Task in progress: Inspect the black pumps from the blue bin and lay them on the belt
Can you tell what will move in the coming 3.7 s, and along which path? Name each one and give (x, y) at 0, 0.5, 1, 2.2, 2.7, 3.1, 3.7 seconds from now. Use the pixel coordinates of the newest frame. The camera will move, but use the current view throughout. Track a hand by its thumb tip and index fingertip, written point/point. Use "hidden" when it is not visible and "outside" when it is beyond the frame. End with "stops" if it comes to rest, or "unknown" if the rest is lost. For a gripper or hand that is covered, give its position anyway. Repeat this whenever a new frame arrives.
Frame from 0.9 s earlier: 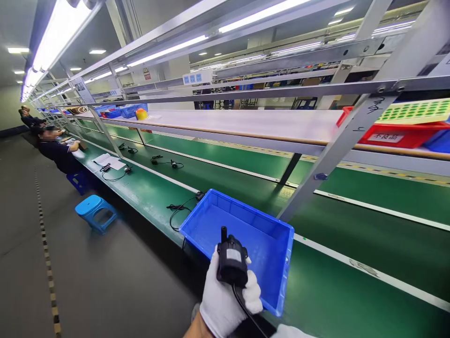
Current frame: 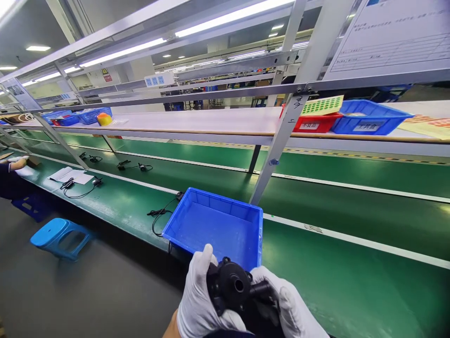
black pump with cable: (233, 287) (231, 285) (230, 285) (230, 285) (228, 283) (227, 280) (229, 275)
left hand: (241, 332)/(205, 248) (239, 331)/(203, 245) (238, 332)/(202, 244) outside/(198, 245) outside/(200, 245) (236, 334)/(200, 244) outside/(200, 241)
right hand: (279, 286)/(251, 301) (279, 284)/(251, 303) (278, 284)/(251, 303) (272, 281)/(249, 301) (269, 278)/(249, 299) (268, 275)/(247, 297) (247, 264)/(252, 288)

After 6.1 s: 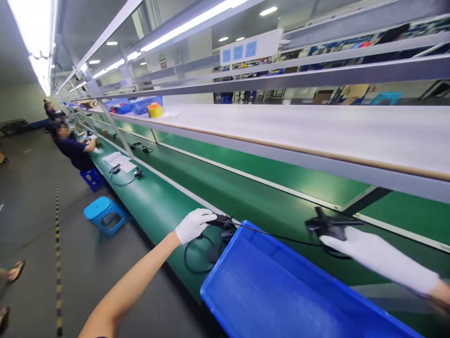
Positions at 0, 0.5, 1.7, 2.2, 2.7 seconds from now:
black pump with cable: (330, 232) (293, 221) (264, 209) stops
black pump with red sticker: (226, 222) (226, 222) (226, 222) (200, 221) (77, 236)
black pump with cable: hidden hidden (228, 237) (234, 249) hidden
left hand: (207, 223)/(216, 219) (245, 208)/(245, 206) (220, 227)/(217, 222) (196, 221)/(195, 230) (69, 246)/(70, 263)
right hand: (310, 227)/(312, 226) (291, 221)/(298, 225) (249, 252)/(250, 246) (230, 247)/(235, 238) unknown

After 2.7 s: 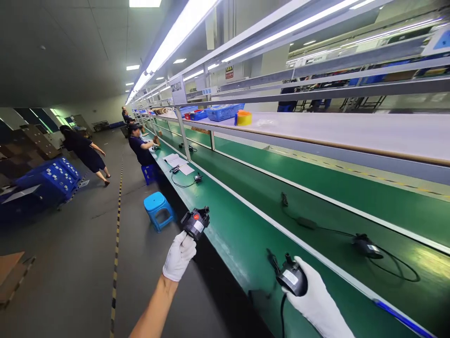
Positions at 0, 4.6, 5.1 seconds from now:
black pump with red sticker: (196, 223) (205, 172) (205, 172)
black pump with cable: hidden (221, 188) (213, 177)
left hand: (188, 230)/(181, 246) (185, 210)/(180, 213) unknown

